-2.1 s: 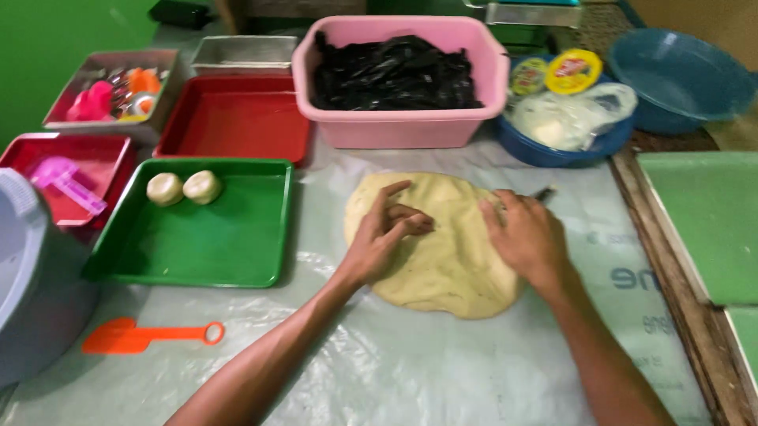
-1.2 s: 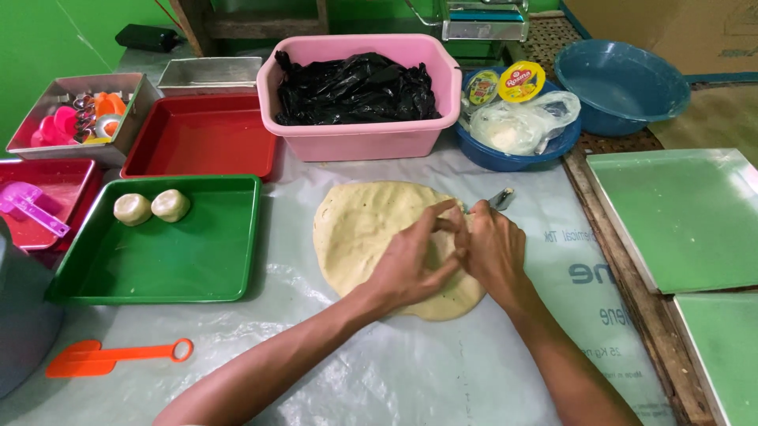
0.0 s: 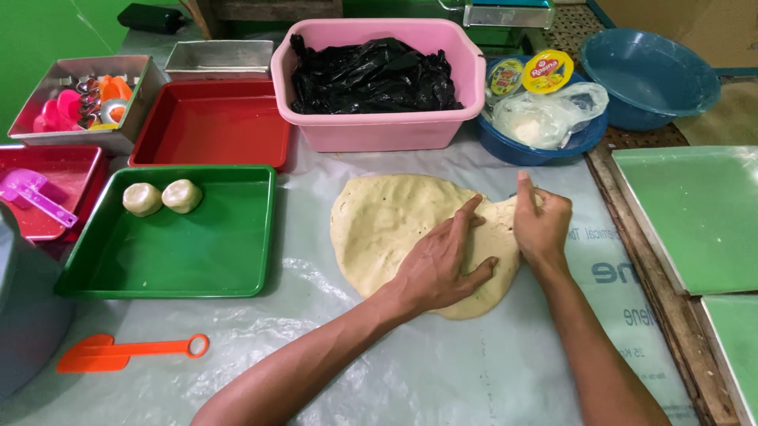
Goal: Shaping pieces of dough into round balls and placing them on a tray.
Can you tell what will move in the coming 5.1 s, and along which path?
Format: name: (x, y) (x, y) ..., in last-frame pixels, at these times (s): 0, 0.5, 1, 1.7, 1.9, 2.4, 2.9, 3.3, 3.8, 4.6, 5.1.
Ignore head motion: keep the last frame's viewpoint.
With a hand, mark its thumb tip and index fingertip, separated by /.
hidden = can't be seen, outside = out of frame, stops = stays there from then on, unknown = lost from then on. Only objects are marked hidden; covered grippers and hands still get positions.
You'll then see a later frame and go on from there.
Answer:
pale dough ball: (528, 211) (555, 216) (443, 225) (424, 232) (425, 230) (446, 219) (428, 210) (388, 216) (408, 218) (414, 224) (414, 226)
left hand: (489, 264)/(476, 197) (482, 249)/(464, 196) (460, 202)/(454, 185) (434, 184)/(443, 185) (423, 186)/(442, 188) (400, 178)/(420, 168) (361, 176)/(373, 150) (381, 177)/(407, 159) (436, 213)/(423, 169) (442, 212)/(434, 184) (444, 215)/(436, 186)
right hand: (527, 175)/(517, 221) (577, 181)/(564, 192) (455, 246)/(452, 216) (471, 225)/(468, 226) (462, 230)/(466, 215) (426, 213)/(434, 178) (414, 185)/(406, 213) (375, 229)/(372, 205) (471, 155)/(460, 148) (455, 186)/(477, 205) (473, 171)/(485, 207)

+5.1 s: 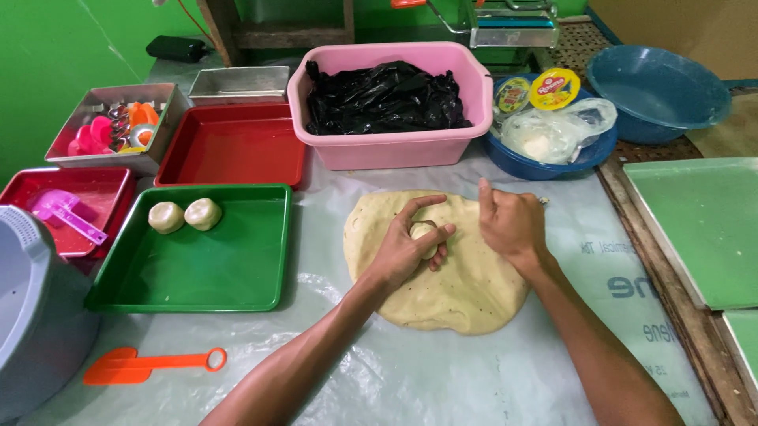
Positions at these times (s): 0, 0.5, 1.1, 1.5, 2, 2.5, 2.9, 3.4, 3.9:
pale dough ball: (424, 239) (423, 236) (420, 235) (416, 228) (422, 235) (425, 230) (434, 232) (440, 232) (441, 233)
left hand: (454, 228)/(445, 199) (450, 226)/(443, 199) (424, 200)/(436, 194) (436, 215)/(430, 194) (439, 230)/(433, 188) (445, 228)/(436, 192) (449, 246)/(428, 184) (458, 243)/(440, 184) (454, 250)/(438, 184)
right hand: (482, 184)/(495, 219) (523, 173)/(509, 219) (505, 183)/(491, 195) (430, 235)/(419, 225) (454, 218)/(444, 196) (456, 202)/(450, 193) (435, 239)/(427, 220) (438, 232)/(432, 222) (437, 238)/(430, 228)

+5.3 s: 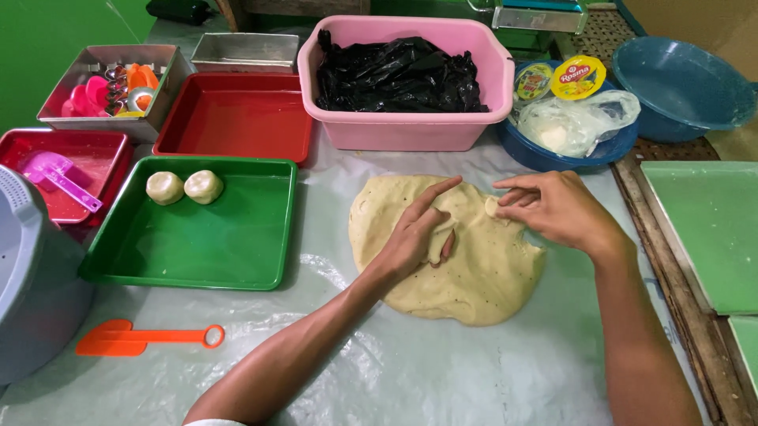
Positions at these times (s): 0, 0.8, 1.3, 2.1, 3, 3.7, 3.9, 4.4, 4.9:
pale dough ball: (436, 241) (437, 244) (429, 228) (472, 233) (454, 248) (441, 248) (448, 242) (454, 246) (442, 231)
left hand: (442, 217)/(462, 180) (447, 213)/(462, 184) (432, 200)/(447, 177) (404, 173)/(436, 164) (449, 205)/(476, 181) (431, 197)/(470, 183) (437, 196)/(477, 179) (435, 196)/(480, 190) (467, 198)/(479, 183)
right hand: (503, 215)/(498, 188) (496, 219)/(487, 209) (470, 183)/(468, 166) (469, 198)/(460, 229) (451, 266)/(452, 173) (435, 243)/(438, 176) (443, 242)/(445, 166) (466, 221)/(463, 151) (558, 193)/(519, 155)

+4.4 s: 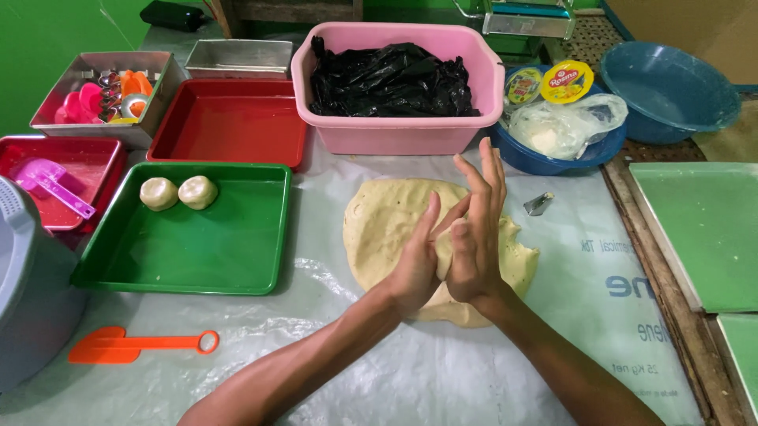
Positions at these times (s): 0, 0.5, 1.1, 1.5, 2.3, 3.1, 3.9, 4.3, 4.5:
pale dough ball: (448, 248) (436, 234) (427, 218) (457, 233) (467, 249) (439, 246) (427, 240) (496, 243) (456, 251)
left hand: (429, 199)/(473, 194) (460, 201)/(473, 187) (452, 201)/(461, 192) (401, 175)/(443, 183) (424, 210)/(441, 152) (426, 242)/(421, 137) (423, 216)/(407, 129) (518, 295)/(453, 181) (470, 246)/(436, 148)
right hand: (459, 224)/(455, 155) (547, 195)/(510, 158) (472, 213)/(470, 187) (454, 215)/(435, 204) (497, 222)/(483, 149) (468, 229)/(445, 188) (446, 224)/(427, 179) (576, 191)/(536, 122) (461, 230)/(442, 216)

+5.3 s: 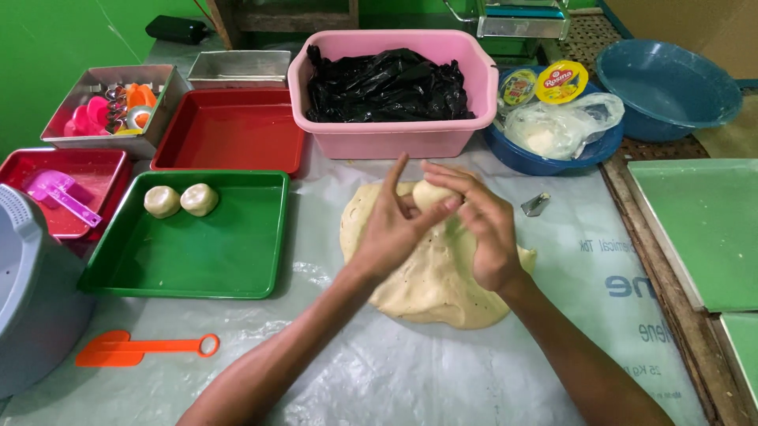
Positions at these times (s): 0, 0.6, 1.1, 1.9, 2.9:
pale dough ball: (435, 198) (425, 211) (428, 224) stops
left hand: (451, 209)/(404, 161) (427, 208)/(403, 176) (438, 231)/(415, 177) (431, 218)/(408, 183) (434, 219)/(418, 178)
right hand: (459, 207)/(426, 164) (406, 236)/(417, 191) (411, 236)/(420, 205) (406, 239)/(409, 207) (413, 248)/(412, 198)

